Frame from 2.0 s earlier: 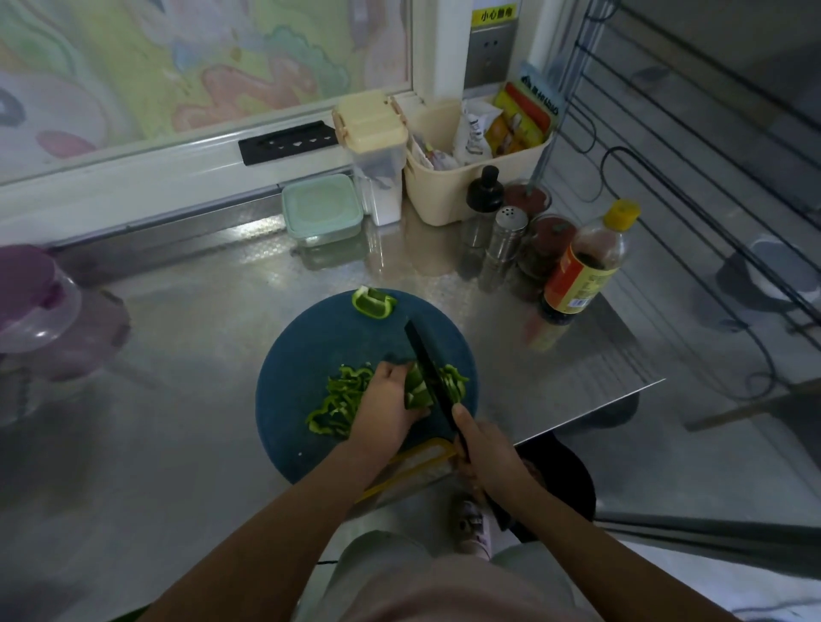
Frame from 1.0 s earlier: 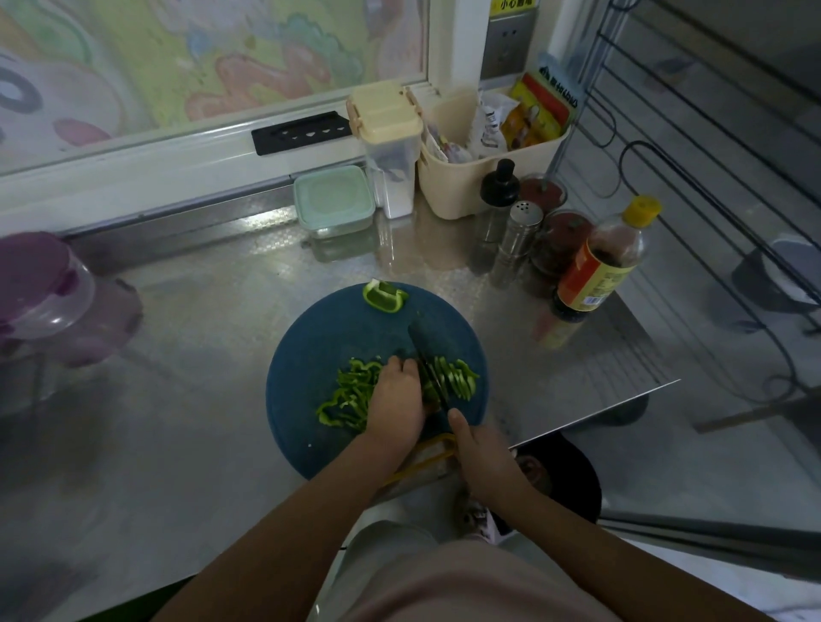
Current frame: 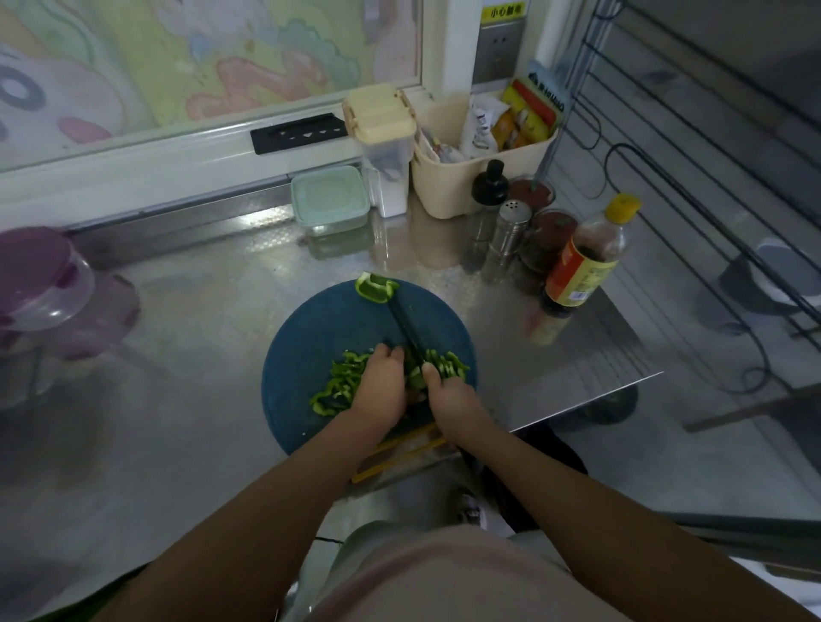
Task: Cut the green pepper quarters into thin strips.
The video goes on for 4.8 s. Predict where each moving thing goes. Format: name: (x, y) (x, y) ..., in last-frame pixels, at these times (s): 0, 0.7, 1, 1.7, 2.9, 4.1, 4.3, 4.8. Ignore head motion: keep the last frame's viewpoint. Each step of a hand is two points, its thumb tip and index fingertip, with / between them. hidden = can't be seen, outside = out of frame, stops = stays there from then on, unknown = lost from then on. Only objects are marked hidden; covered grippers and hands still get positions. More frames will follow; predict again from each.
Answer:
black kitchen knife: (418, 357) (428, 365) (439, 372) (437, 386) (430, 382) stops
left hand: (417, 383)/(402, 347) (423, 402)/(410, 350) (425, 399)/(408, 349) (423, 399)/(409, 354) stops
right hand: (428, 362)/(430, 391) (435, 365)/(433, 407) (452, 376)/(460, 421) (450, 391)/(457, 440) (440, 395)/(452, 442) (443, 388)/(454, 436) stops

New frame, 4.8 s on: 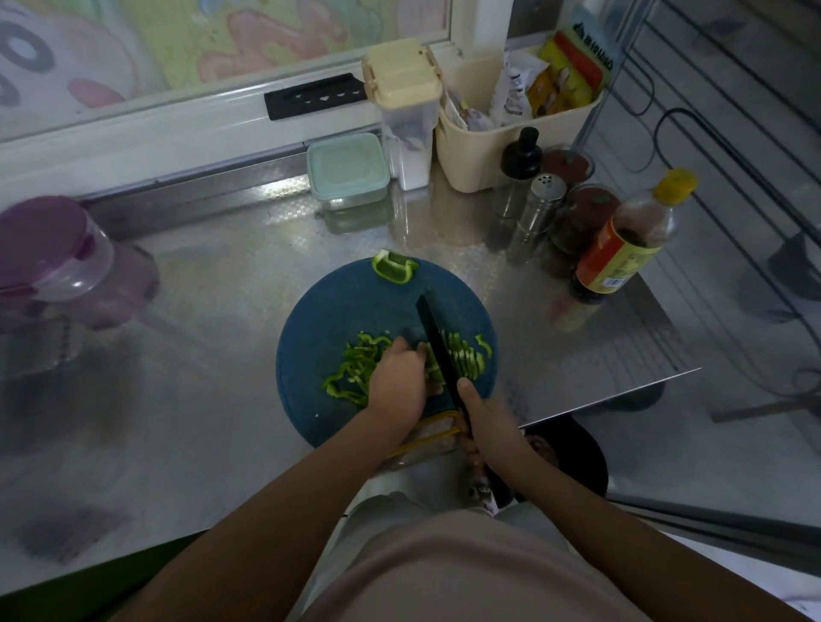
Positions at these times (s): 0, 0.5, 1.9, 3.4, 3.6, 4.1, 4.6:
right hand: (459, 377)/(469, 426) (453, 382)/(466, 435) (454, 377)/(469, 425) (462, 376)/(477, 427) (460, 377)/(477, 428) (452, 375)/(462, 424) (460, 363)/(473, 409)

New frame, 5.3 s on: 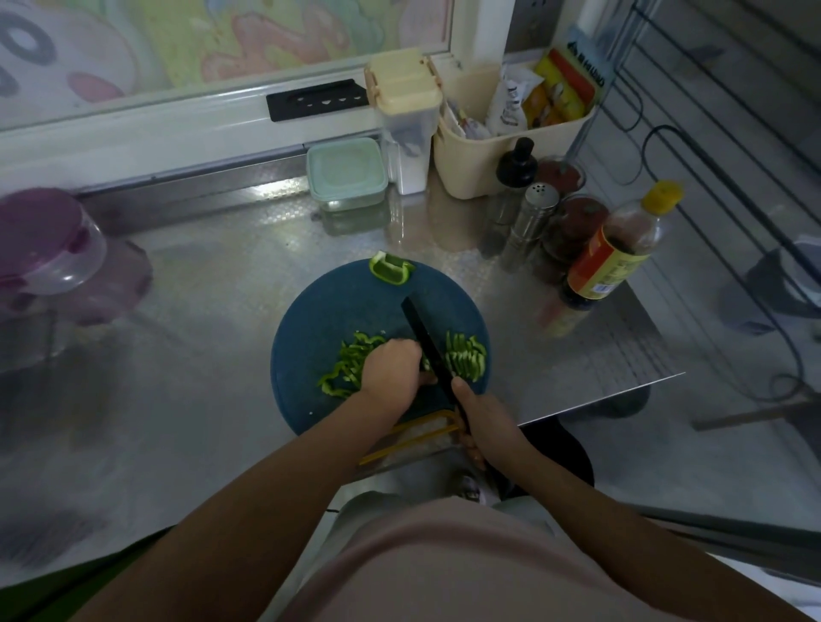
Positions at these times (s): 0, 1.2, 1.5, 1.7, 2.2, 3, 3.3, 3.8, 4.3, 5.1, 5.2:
black kitchen knife: (439, 367) (434, 356) (442, 365) (441, 364) (442, 369) (443, 363) (438, 361) (445, 371) (433, 351) stops
left hand: (434, 373)/(415, 360) (423, 360)/(417, 368) (423, 362)/(417, 368) (422, 357)/(415, 375) (422, 358)/(419, 376) (429, 361)/(429, 369) (427, 362)/(428, 369) (423, 365)/(423, 373) stops
right hand: (454, 377)/(466, 423) (445, 364)/(451, 411) (452, 374)/(465, 424) (452, 376)/(465, 427) (454, 379)/(458, 422) (453, 375)/(469, 425) (445, 372)/(450, 412) (457, 381)/(461, 422) (442, 362)/(453, 407) (443, 370)/(455, 421) (443, 370)/(453, 420)

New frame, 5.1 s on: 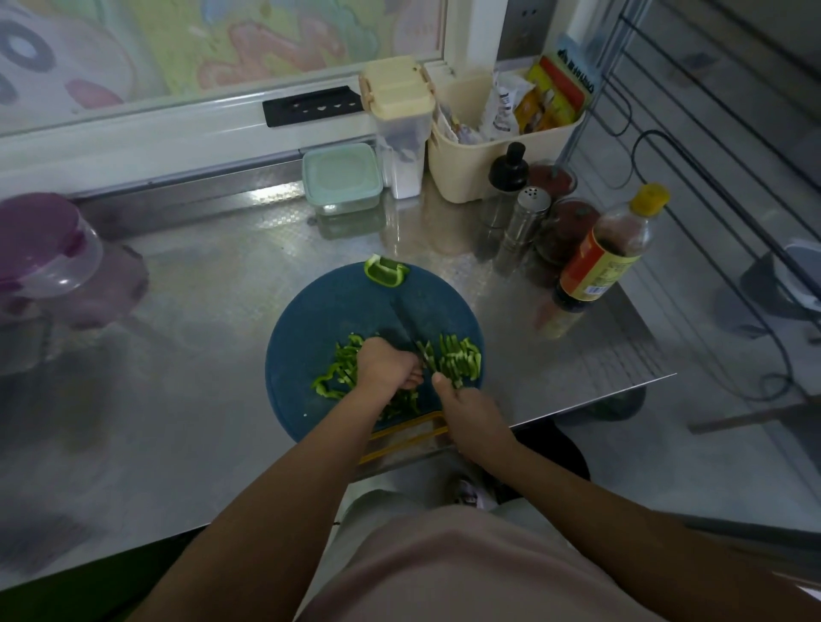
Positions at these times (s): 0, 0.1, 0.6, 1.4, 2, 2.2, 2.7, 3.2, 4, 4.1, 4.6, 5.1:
black kitchen knife: (425, 359) (424, 358) (420, 347) (428, 359) (420, 352) (415, 343) (425, 342) (429, 361) (501, 362) (499, 367) (460, 390) (389, 378)
pile of green pepper strips: (455, 358) (455, 358) (455, 358) (455, 358) (455, 358) (455, 358) (455, 358) (455, 358) (455, 358) (455, 358) (430, 363) (344, 370)
left hand: (416, 363)/(419, 372) (413, 364)/(417, 373) (406, 363)/(411, 372) (410, 359)/(415, 368) (403, 358)/(406, 368) (404, 354)/(404, 365) (361, 313)/(363, 321) (430, 397)/(452, 330) (420, 376)/(400, 319) (437, 400)/(416, 329) (360, 350)/(318, 320) (324, 341)/(311, 318)
right hand: (436, 371)/(449, 422) (436, 371)/(447, 421) (433, 353)/(426, 399) (438, 364)/(447, 407) (430, 360)/(433, 406) (428, 351)/(430, 398) (428, 349)/(448, 398) (432, 366)/(447, 350) (495, 381)/(512, 419) (497, 385)/(509, 429) (446, 410)/(455, 448) (372, 390)/(377, 422)

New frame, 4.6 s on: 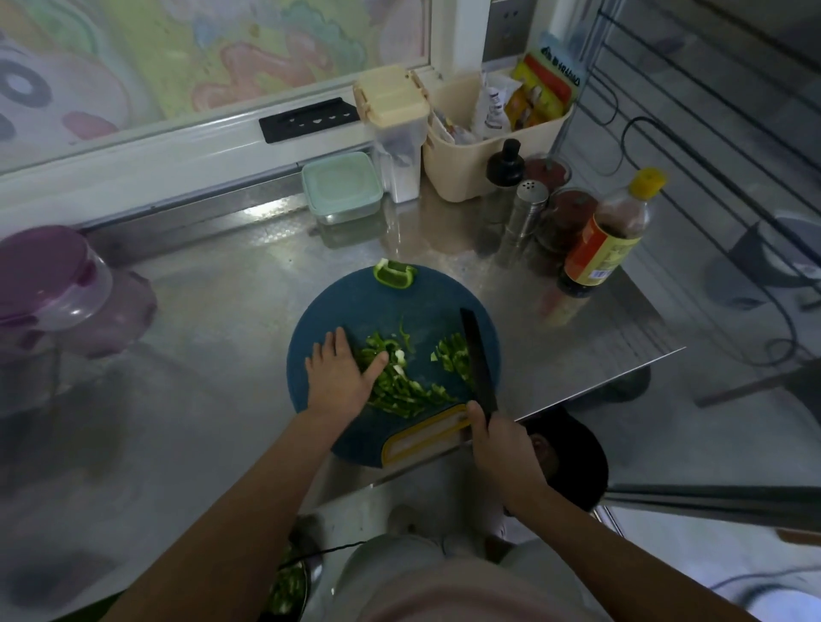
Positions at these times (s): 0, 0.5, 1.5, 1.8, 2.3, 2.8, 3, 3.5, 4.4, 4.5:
black kitchen knife: (482, 381) (413, 376) (482, 321) (487, 315) (485, 326) (492, 308) (486, 308) (489, 313) (493, 336) (492, 336)
green pepper quarter: (394, 274) (394, 274) (394, 274) (394, 274) (394, 274) (394, 274) (394, 274) (407, 283) (449, 331) (446, 333)
pile of green pepper strips: (453, 357) (375, 369) (441, 337) stops
left hand: (381, 351)/(335, 326) (345, 345)/(329, 324) (430, 267)/(409, 260) (456, 290)/(454, 289) (425, 307)/(425, 296) (420, 333)/(410, 335) (402, 288)/(387, 281) (428, 299)/(396, 263) (474, 346)/(442, 316) (472, 346)/(440, 328)
right hand: (471, 402)/(483, 437) (398, 389)/(405, 420) (480, 342)/(491, 362) (481, 339)/(508, 353) (483, 352)/(510, 358) (491, 338)/(500, 351) (488, 341)/(490, 354) (487, 353)/(496, 366) (499, 346)/(515, 390) (500, 348)/(517, 392)

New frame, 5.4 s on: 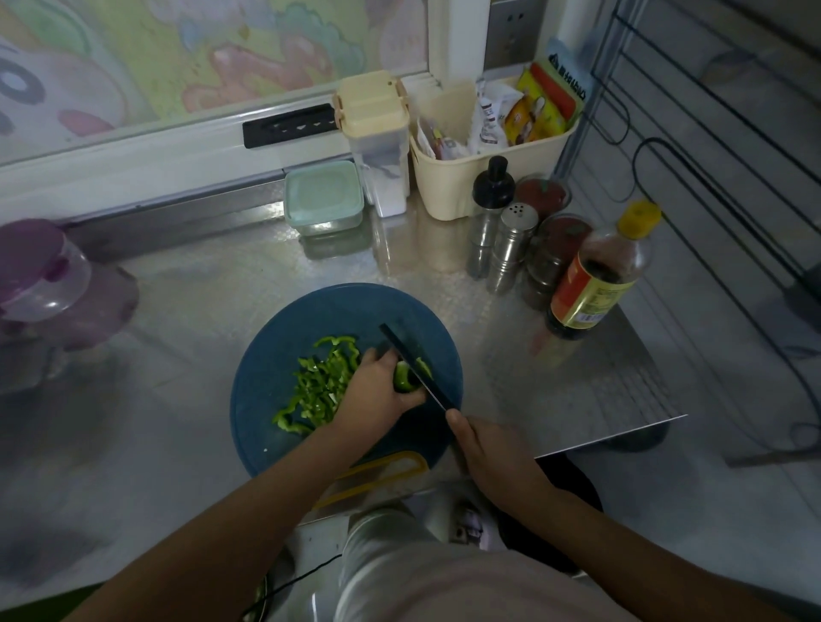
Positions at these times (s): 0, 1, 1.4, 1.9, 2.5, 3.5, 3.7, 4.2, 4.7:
black kitchen knife: (427, 383) (429, 386) (429, 384) (424, 379) (422, 351) (417, 385) (417, 383) (424, 363) (421, 388)
green pepper quarter: (409, 375) (418, 375) (418, 377) (415, 377) (401, 377) (402, 386) (401, 383) (399, 387) (400, 391)
left hand: (426, 390)/(411, 352) (432, 391)/(412, 353) (431, 390)/(414, 353) (432, 392)/(416, 355) (421, 396)/(403, 368) (418, 396)/(406, 353) (418, 394)/(405, 353) (409, 408)/(394, 378) (413, 398)/(390, 363)
right hand: (452, 414)/(462, 453) (452, 415)/(462, 459) (454, 413)/(460, 455) (444, 399)/(456, 450) (426, 358)/(443, 408) (437, 409)/(450, 448) (438, 405)/(433, 426) (433, 368)/(447, 414) (443, 404)/(458, 453)

